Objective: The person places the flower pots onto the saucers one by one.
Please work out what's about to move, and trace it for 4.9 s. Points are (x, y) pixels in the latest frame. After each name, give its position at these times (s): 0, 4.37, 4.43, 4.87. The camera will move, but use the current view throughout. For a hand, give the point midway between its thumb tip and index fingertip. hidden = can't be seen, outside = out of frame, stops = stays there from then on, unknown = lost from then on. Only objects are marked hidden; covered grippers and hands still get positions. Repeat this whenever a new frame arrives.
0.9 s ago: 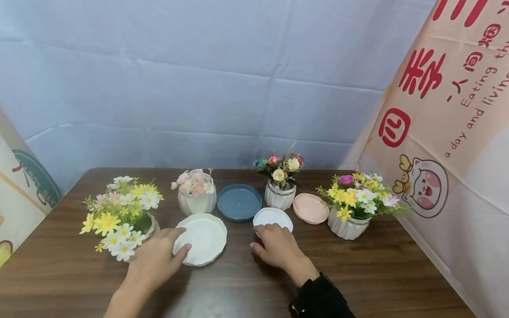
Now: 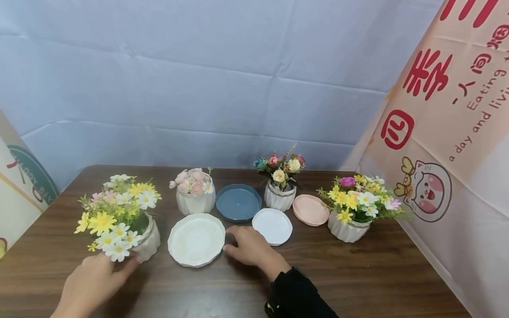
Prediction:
white pot of yellow and white daisies: (125, 223) (127, 216) (131, 217) (150, 219)
large white scalloped saucer: (196, 239) (181, 251) stops
left hand: (144, 253) (137, 217) (141, 218) (163, 224)
right hand: (231, 238) (219, 246) stops

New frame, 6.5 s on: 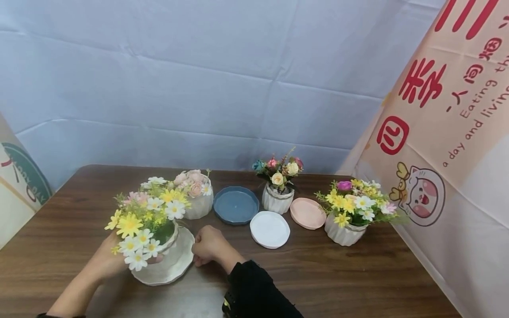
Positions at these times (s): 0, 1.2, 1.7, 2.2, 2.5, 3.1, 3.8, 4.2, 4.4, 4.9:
white pot of yellow and white daisies: (150, 225) (106, 226) stops
large white scalloped saucer: (163, 256) (122, 254) stops
left hand: (160, 232) (117, 230) (117, 230) unknown
right hand: (203, 251) (165, 254) (164, 252) (164, 256) (170, 255) (178, 254) (202, 244) (211, 240) (218, 243) (229, 243)

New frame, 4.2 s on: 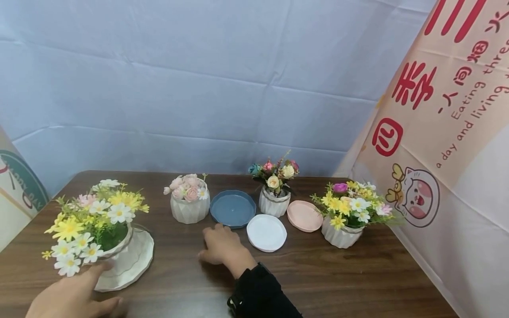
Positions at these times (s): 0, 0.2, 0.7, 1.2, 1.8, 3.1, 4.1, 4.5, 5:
left hand: (126, 284) (140, 279) (171, 264) (186, 247) (189, 233) (186, 199) (189, 195) stops
right hand: (207, 244) (214, 247) (225, 247) (237, 240) (246, 230) (256, 215) (259, 211) stops

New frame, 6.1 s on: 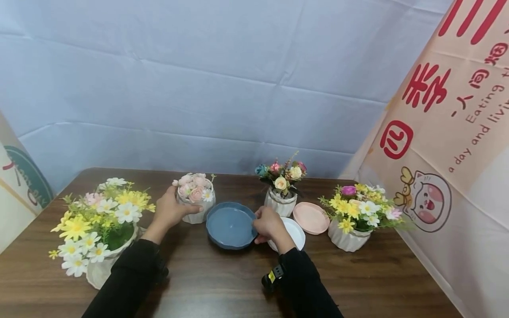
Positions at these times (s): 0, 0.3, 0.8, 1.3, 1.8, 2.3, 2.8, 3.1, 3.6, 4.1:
blue saucer: (232, 225) (221, 236) (201, 246) (193, 249) stops
left hand: (194, 196) (194, 196) (194, 196) (193, 195) (193, 195) (194, 194) (197, 193) (196, 192) (197, 185) (195, 191)
right hand: (261, 220) (251, 227) (233, 233) (225, 236) stops

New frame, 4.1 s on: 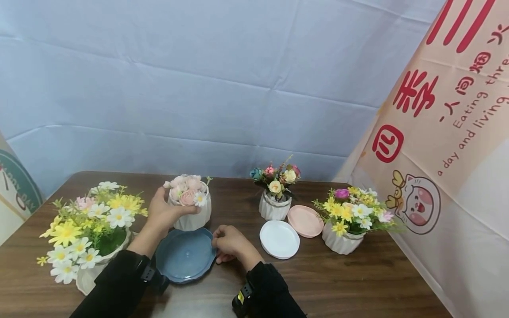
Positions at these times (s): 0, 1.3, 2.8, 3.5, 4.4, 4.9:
white pot of pale pink roses: (189, 202) (187, 238) (188, 240) (189, 228) (190, 217) (190, 215)
blue saucer: (186, 254) (187, 257) (188, 255) (188, 242) (190, 231) (190, 229)
left hand: (189, 195) (189, 235) (190, 237) (188, 221) (189, 210) (189, 209)
right hand: (219, 241) (219, 241) (219, 242) (218, 230) (219, 222) (219, 221)

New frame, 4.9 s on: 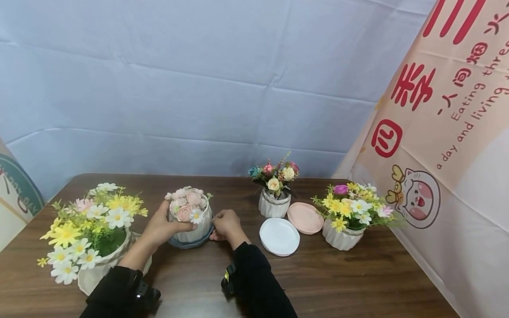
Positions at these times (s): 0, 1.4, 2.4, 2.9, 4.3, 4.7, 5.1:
left hand: (188, 208) (187, 211) (182, 222) (185, 229) (213, 246) (225, 247) (237, 247)
right hand: (219, 220) (222, 225) (229, 225) (243, 225) (268, 220) (273, 222) (280, 222)

